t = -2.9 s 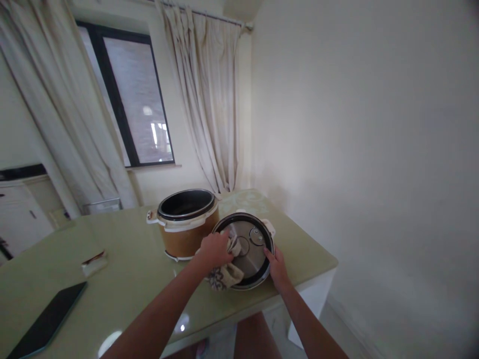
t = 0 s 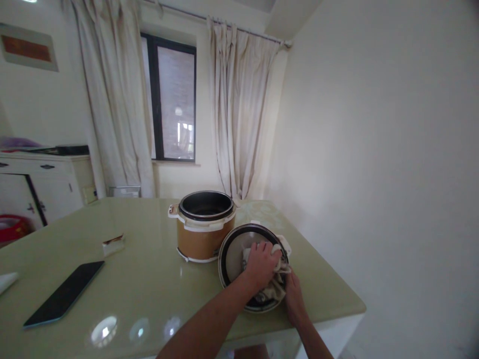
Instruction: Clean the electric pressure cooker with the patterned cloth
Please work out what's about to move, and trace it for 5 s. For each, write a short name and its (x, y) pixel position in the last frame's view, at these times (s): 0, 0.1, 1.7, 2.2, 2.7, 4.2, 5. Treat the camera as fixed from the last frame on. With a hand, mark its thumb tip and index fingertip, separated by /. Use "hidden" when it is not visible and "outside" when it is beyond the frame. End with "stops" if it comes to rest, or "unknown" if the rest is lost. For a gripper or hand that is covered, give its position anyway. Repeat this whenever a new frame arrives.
patterned cloth: (272, 276) (271, 272) (277, 271) (253, 251) (251, 300) (248, 258) (263, 269)
left hand: (276, 267)/(278, 255) (271, 260)/(272, 245) (280, 267)/(283, 256) (255, 242)/(257, 230) (262, 295)/(260, 274) (250, 248)/(252, 235) (265, 262)/(266, 247)

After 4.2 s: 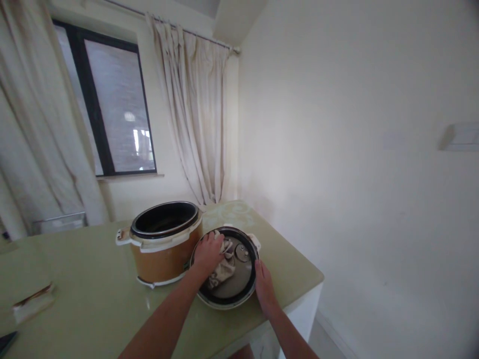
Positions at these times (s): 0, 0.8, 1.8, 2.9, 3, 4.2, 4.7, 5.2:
round pressure cooker lid: (225, 267) (226, 264) (224, 264) (223, 269) (222, 269) (222, 272) (213, 274) (223, 267)
patterned cloth: (221, 263) (237, 270) (239, 272) (219, 255) (212, 265) (220, 257) (230, 317) (214, 267)
left hand: (222, 252)/(222, 239) (237, 262)/(237, 247) (240, 269)/(240, 253) (214, 246)/(221, 231) (210, 258)/(211, 241) (219, 245)/(218, 233) (237, 306)/(233, 287) (213, 262)/(215, 246)
right hand: (256, 257)/(248, 258) (252, 262)/(248, 256) (251, 259)/(245, 254) (249, 259)/(243, 257) (249, 259)/(243, 258) (252, 258)/(244, 261) (248, 260)/(242, 269) (248, 265)/(245, 261)

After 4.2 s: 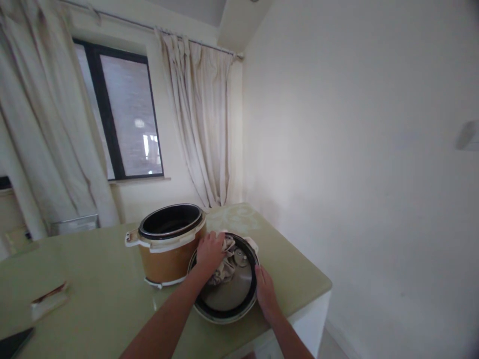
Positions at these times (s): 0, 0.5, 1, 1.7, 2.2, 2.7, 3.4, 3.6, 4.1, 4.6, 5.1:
round pressure cooker lid: (225, 277) (216, 279) (226, 272) (227, 271) (229, 273) (230, 270) (233, 264) (233, 264) (231, 265) (232, 267) (228, 269)
patterned cloth: (224, 262) (232, 324) (217, 271) (234, 274) (228, 296) (238, 292) (239, 259) (229, 261) (240, 281) (229, 256) (213, 263)
left hand: (222, 250)/(222, 238) (240, 314)/(236, 293) (216, 267)/(219, 251) (233, 271)/(234, 254) (232, 295)/(230, 274) (243, 291)/(240, 272) (235, 251)/(233, 241) (226, 252)/(227, 241) (245, 282)/(244, 263) (229, 250)/(230, 236) (208, 262)/(217, 244)
right hand: (256, 264)/(248, 267) (251, 266)/(245, 275) (252, 271)/(249, 267) (254, 270)/(251, 267) (255, 270)/(252, 267) (256, 268)/(253, 263) (256, 271)/(254, 265) (256, 270)/(254, 267) (256, 268)/(254, 264) (256, 269)/(255, 260) (254, 270)/(252, 264)

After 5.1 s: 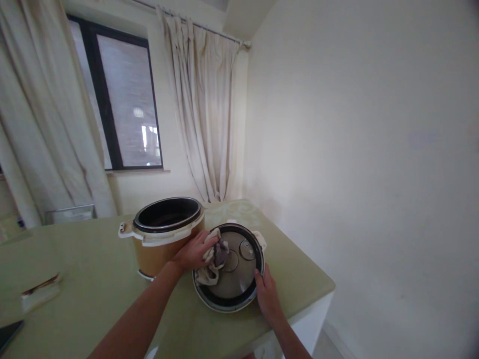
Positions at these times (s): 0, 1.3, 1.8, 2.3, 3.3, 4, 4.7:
patterned cloth: (213, 259) (230, 267) (218, 259) (212, 276) (217, 284) (209, 266) (225, 252)
left hand: (208, 259)/(218, 240) (192, 263)/(187, 254) (190, 269)/(192, 258) (194, 267)/(193, 256) (190, 266)/(195, 258) stops
right hand: (256, 269)/(253, 262) (253, 269)/(253, 257) (212, 273)/(218, 248) (208, 294)/(204, 276) (208, 292)/(210, 278) (193, 271)/(194, 256) (219, 244)/(213, 232)

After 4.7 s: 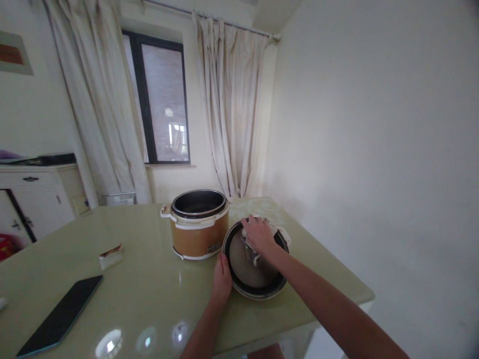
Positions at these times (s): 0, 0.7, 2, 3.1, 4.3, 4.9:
patterned cloth: (254, 245) (262, 267) (239, 255) (247, 267) (253, 257) (265, 256)
left hand: (224, 255)/(225, 250) (225, 254)/(228, 248) (223, 255)/(225, 250) (225, 257)/(225, 249) (229, 267)/(230, 243) (259, 257)/(263, 240)
right hand: (249, 237)/(244, 225) (263, 280)/(250, 260) (234, 256)/(232, 243) (245, 274)/(240, 260) (276, 249)/(284, 238) (276, 259)/(270, 250)

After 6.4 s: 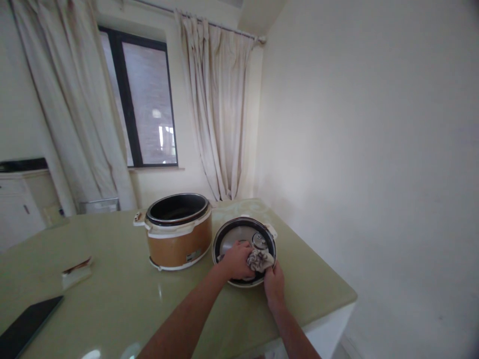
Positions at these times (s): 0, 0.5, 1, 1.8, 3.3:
round pressure cooker lid: (245, 251) (243, 252) (256, 227) (255, 222) (255, 222)
patterned cloth: (257, 260) (215, 256) (207, 265) (211, 271) (225, 265)
gold inner pot with dark lining: (177, 208) (177, 208) (177, 208) (177, 208) (192, 195)
left hand: (255, 277)/(255, 262) (202, 261)/(208, 243) (193, 270)/(200, 251) (204, 274)/(207, 256) (176, 181)/(160, 197)
right hand: (267, 262)/(264, 259) (266, 256)/(264, 259) (265, 238)/(265, 236) (239, 251)/(241, 244) (231, 260)/(237, 246)

